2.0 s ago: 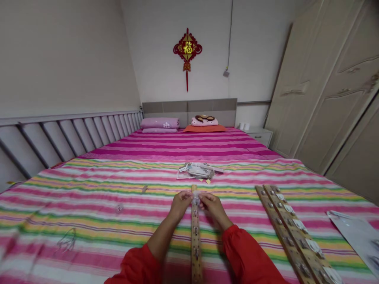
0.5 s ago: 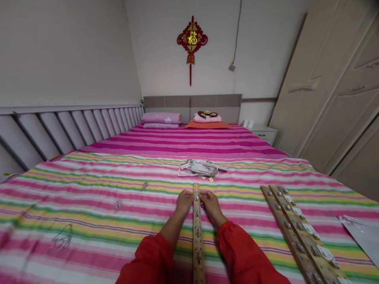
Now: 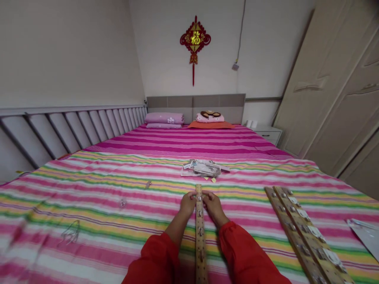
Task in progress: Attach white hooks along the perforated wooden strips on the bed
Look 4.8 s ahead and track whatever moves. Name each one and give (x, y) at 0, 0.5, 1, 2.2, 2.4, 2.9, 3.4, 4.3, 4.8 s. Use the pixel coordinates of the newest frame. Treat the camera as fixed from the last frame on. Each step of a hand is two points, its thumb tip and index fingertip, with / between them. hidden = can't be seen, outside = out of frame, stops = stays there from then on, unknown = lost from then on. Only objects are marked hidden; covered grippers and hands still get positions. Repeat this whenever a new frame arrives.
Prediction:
clear adhesive hook: (123, 204) (123, 204) (121, 203) (197, 193) (198, 188) (199, 184) (200, 186) stops
left hand: (197, 199)/(199, 194) (160, 194)/(159, 190) (127, 201)/(116, 199) (193, 190)/(195, 184) (198, 183)/(198, 183) (200, 180)/(197, 180) (198, 184)/(197, 183) (199, 186)/(196, 186) unknown
right hand: (202, 196)/(201, 193) (207, 193)/(206, 197) (207, 193)/(207, 198) (199, 193)/(198, 195) (202, 187)/(202, 190) (202, 184)/(205, 187) (202, 186)/(205, 188) stops

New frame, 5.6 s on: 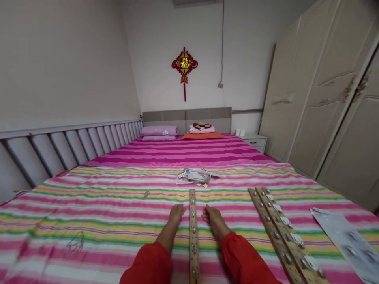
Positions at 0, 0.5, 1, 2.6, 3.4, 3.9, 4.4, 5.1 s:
perforated wooden strip: (194, 230) (194, 230) (194, 230) (230, 235) (265, 243) (266, 246) stops
left hand: (186, 201)/(183, 206) (179, 240)/(177, 235) (176, 267)/(175, 257) (175, 267)/(177, 260) (176, 269)/(178, 262) outside/(176, 274) outside/(179, 270) outside/(167, 245)
right hand: (204, 201)/(206, 210) (217, 257)/(216, 258) outside outside outside unknown

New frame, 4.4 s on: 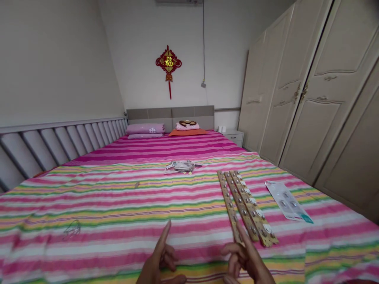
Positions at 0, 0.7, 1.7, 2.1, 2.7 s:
perforated wooden strip: (229, 204) (229, 204) (230, 205) (221, 204) (165, 188)
left hand: (180, 273)/(168, 226) (182, 241)/(158, 215) (205, 256)/(202, 248) (197, 242)/(199, 245) (162, 203)/(167, 210)

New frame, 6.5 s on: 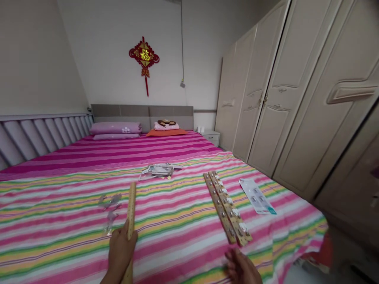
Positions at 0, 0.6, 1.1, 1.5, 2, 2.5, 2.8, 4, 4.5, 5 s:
perforated wooden strip: (217, 203) (212, 202) (197, 203) (137, 194) (110, 198) (102, 203) (103, 207) hidden (139, 217) (139, 220)
left hand: (134, 229)/(129, 220) (133, 230)/(130, 221) (143, 225)/(142, 221) (139, 209)/(137, 206) (99, 202)/(107, 210) (95, 191)/(102, 198) (85, 196)/(93, 199) (101, 213)/(107, 208) (144, 247)/(142, 227) (139, 243)/(142, 227)
right hand: (231, 249)/(231, 252) (220, 230)/(219, 231) (201, 238)/(200, 234) (139, 229)/(140, 220) (111, 223)/(114, 219) (105, 234)/(108, 228) (112, 236)/(114, 231) unknown

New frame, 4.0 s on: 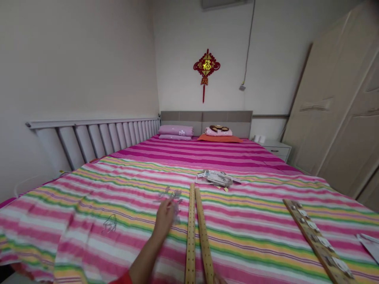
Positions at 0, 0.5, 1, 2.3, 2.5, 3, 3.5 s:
perforated wooden strip: (309, 236) (309, 236) (309, 236) (268, 234) (262, 234) (179, 200) (162, 198)
left hand: (174, 202)/(176, 199) (205, 254)/(201, 230) (198, 246)/(201, 230) (205, 249)/(202, 234) (197, 239)/(197, 231) (178, 218)/(178, 217) (161, 206)/(164, 212)

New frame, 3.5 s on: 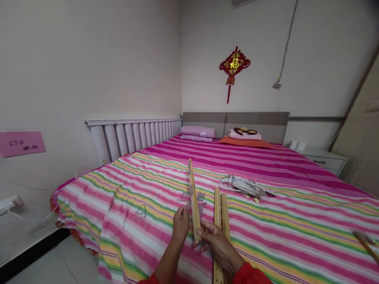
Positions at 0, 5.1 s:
perforated wooden strip: (194, 197) (235, 243)
perforated wooden strip with white hooks: (368, 246) (337, 280)
left hand: (187, 205)/(189, 211) (219, 263)/(217, 254)
right hand: (196, 231)/(193, 221) outside

